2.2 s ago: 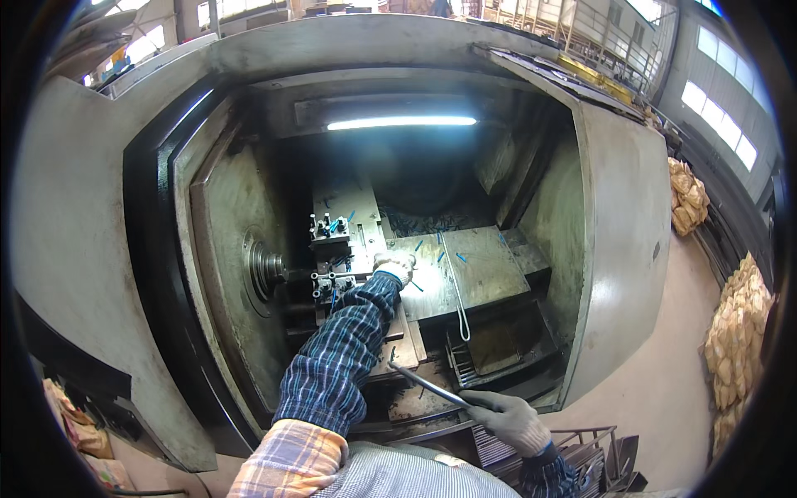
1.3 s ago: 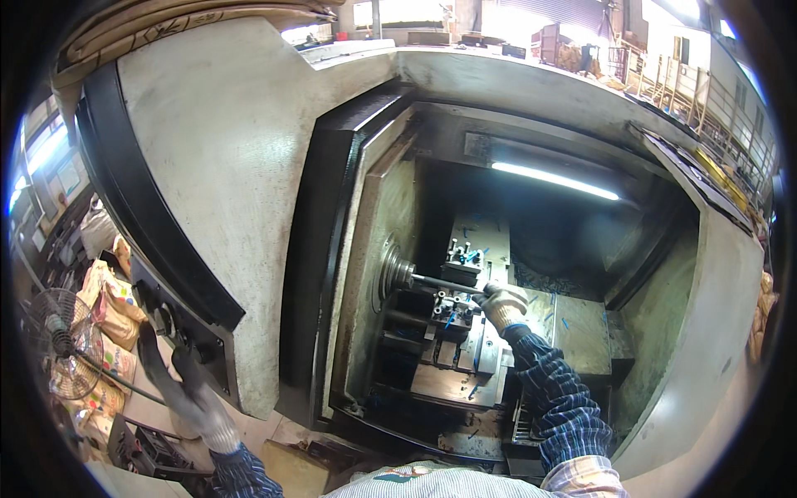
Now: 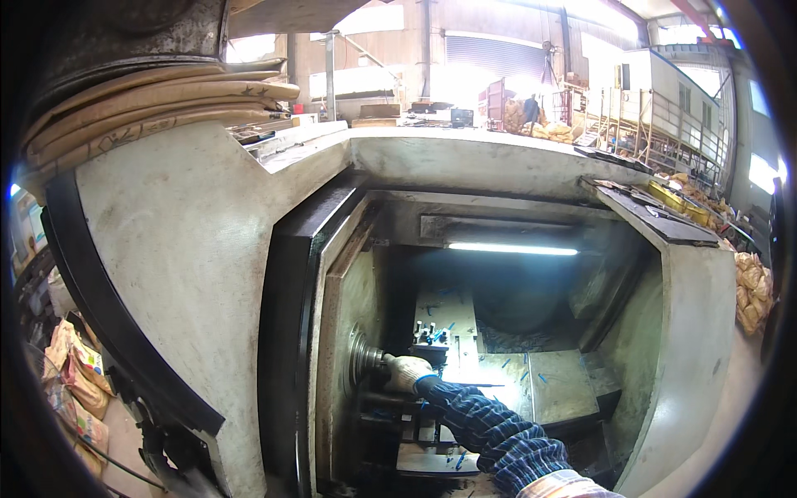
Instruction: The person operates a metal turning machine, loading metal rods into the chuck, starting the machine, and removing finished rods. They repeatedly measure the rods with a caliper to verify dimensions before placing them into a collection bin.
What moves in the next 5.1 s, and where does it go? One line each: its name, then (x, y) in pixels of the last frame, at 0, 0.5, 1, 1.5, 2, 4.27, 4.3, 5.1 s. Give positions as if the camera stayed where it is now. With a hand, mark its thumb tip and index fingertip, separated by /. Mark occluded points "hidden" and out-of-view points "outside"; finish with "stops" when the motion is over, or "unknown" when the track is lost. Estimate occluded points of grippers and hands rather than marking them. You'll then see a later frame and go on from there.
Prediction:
steel rod with machined end: (385, 360) (383, 359) (367, 358) hidden hidden hidden hidden hidden
left hand: (173, 447)/(138, 420) (190, 459)/(153, 443) outside/(258, 492) (361, 487)/(356, 456) (567, 484)/(586, 456) (643, 429)/(653, 411) stops
right hand: (387, 387)/(388, 362) (394, 373)/(393, 359) (368, 363)/(376, 341) (460, 478)/(477, 450) unknown

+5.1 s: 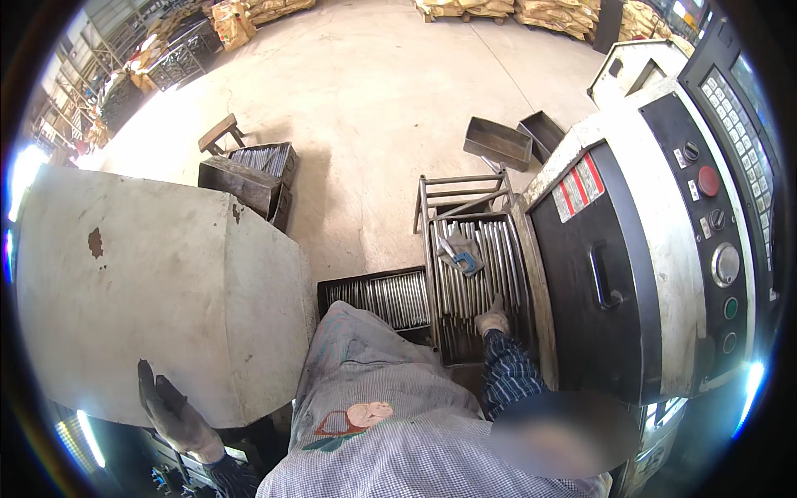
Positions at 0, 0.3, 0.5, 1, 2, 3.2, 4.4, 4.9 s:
plain steel rod: hidden hidden (489, 276) (497, 341) (628, 454) (674, 413) (688, 445) (672, 441)
plain steel rod: hidden hidden (485, 277) (488, 339) (623, 444) (674, 407) (657, 414) (657, 414)
steel rod with shiny stepped tip: hidden hidden hidden hidden hidden (729, 381) (708, 339) hidden
left hand: (158, 383)/(140, 365) (160, 383)/(143, 365) (161, 383)/(143, 365) (166, 379)/(148, 362) (550, 430)/(569, 418) (679, 420)/(692, 414) (683, 366)/(681, 358) unknown
right hand: (484, 321)/(503, 296) (486, 318)/(503, 294) (493, 310)/(503, 296) (481, 381)/(478, 377) (570, 490)/(579, 482) (656, 419)/(648, 420) (691, 441)/(696, 441) (668, 432)/(667, 433)

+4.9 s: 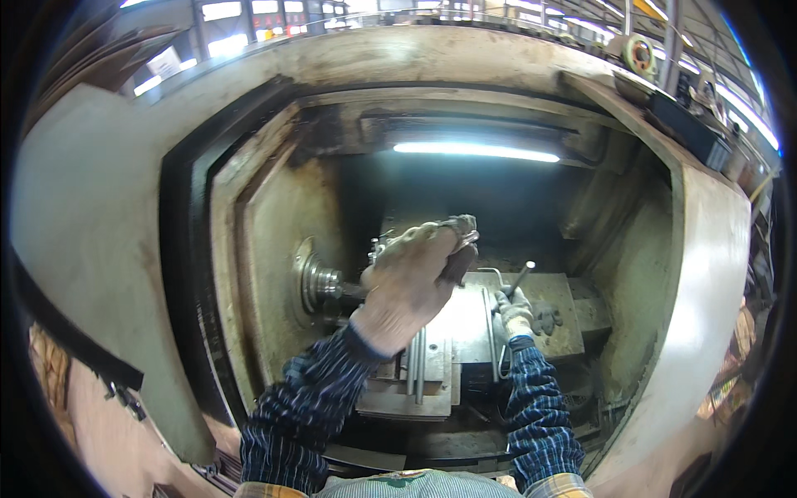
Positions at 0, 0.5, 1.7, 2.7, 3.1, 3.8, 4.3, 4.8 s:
plain steel rod: (518, 281) (372, 285) (342, 286) (341, 277) hidden hidden hidden hidden
steel rod with shiny stepped tip: (468, 238) (180, 451) (138, 437) (150, 448) (200, 484) outside hidden hidden
left hand: (463, 251)/(454, 238) (170, 430)/(183, 414) (129, 420)/(120, 402) (148, 435)/(134, 418) (198, 472)/(179, 455) outside unknown
right hand: (498, 293)/(502, 292) (395, 296)/(402, 287) (336, 308)/(350, 271) (334, 291)/(343, 251) (325, 315)/(310, 271) (314, 319)/(300, 273) outside unknown

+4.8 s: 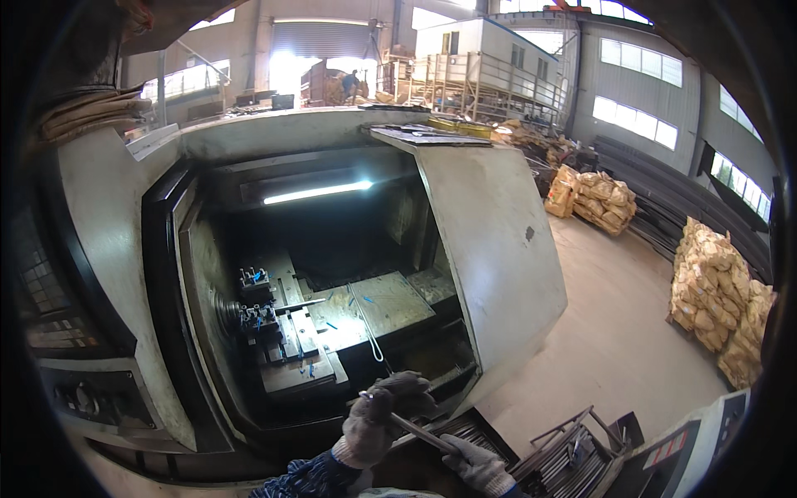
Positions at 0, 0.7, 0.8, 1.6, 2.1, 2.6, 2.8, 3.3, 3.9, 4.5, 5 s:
steel rod with machined end: hidden hidden hidden (243, 287) (243, 287) (243, 287) (243, 287) (243, 287) (243, 287) (270, 305) (287, 316)
steel rod with shiny stepped tip: (413, 428) (483, 138) (473, 119) (443, 112) (434, 107) (437, 107) (432, 109) (425, 107) (443, 93) (508, 110) (434, 207)
left hand: (377, 393)/(413, 377) (303, 328)/(313, 309) (282, 327)/(294, 311) (227, 312)/(236, 305) (231, 303)/(236, 298) (228, 303)/(230, 299) (227, 304)/(228, 301) (228, 310)/(227, 306) (234, 274)/(224, 269) (254, 325)/(251, 325) (335, 306)/(337, 308)
right hand: (441, 461)/(439, 441) (507, 164)/(510, 165) (498, 141)/(503, 141) (457, 118)/(468, 118) (451, 115)/(457, 117) (451, 107)/(462, 107) (446, 109)/(459, 107) (434, 110)/(446, 109) (452, 100)/(459, 103) (506, 144)/(503, 143) (450, 256)/(450, 252)

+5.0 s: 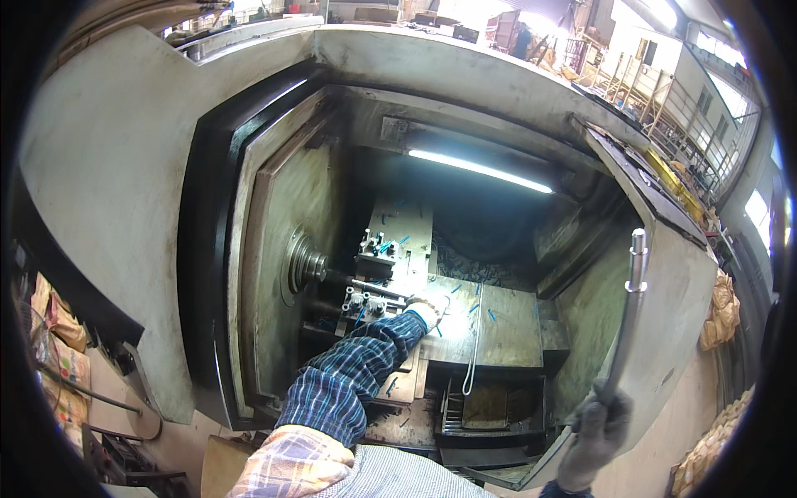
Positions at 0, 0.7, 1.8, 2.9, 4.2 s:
steel rod with machined end: (381, 291) (337, 360) stops
steel rod with shiny stepped tip: (628, 317) (373, 279) (354, 276) (325, 268) (315, 264)
left hand: (440, 306)/(440, 306) (141, 385)/(107, 356) (107, 369)/(99, 350) (113, 364)/(98, 345) (153, 397)/(115, 370)
right hand: (602, 400)/(603, 384) (407, 303)/(420, 298) (369, 280)/(374, 276) (322, 285)/(330, 276) (315, 279)/(325, 250)

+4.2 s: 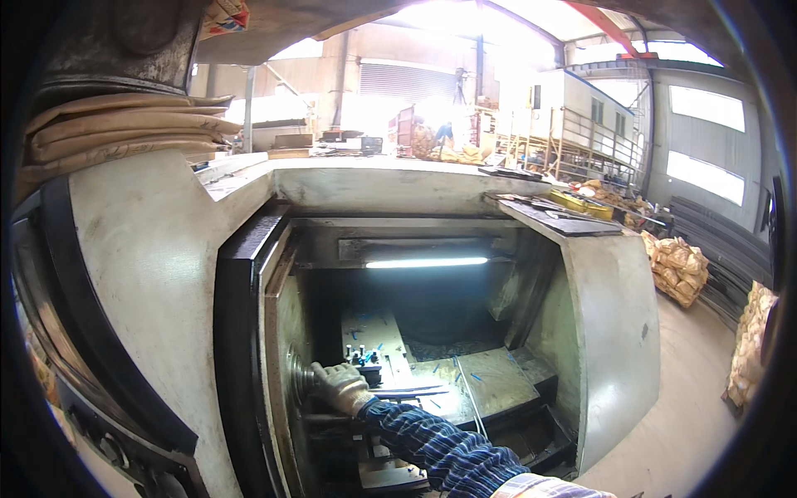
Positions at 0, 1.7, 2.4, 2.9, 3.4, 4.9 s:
left hand: outside/(169, 476) (592, 394)/(597, 375) (577, 395)/(580, 376) (589, 407)/(596, 391) (589, 406)/(597, 389) unknown

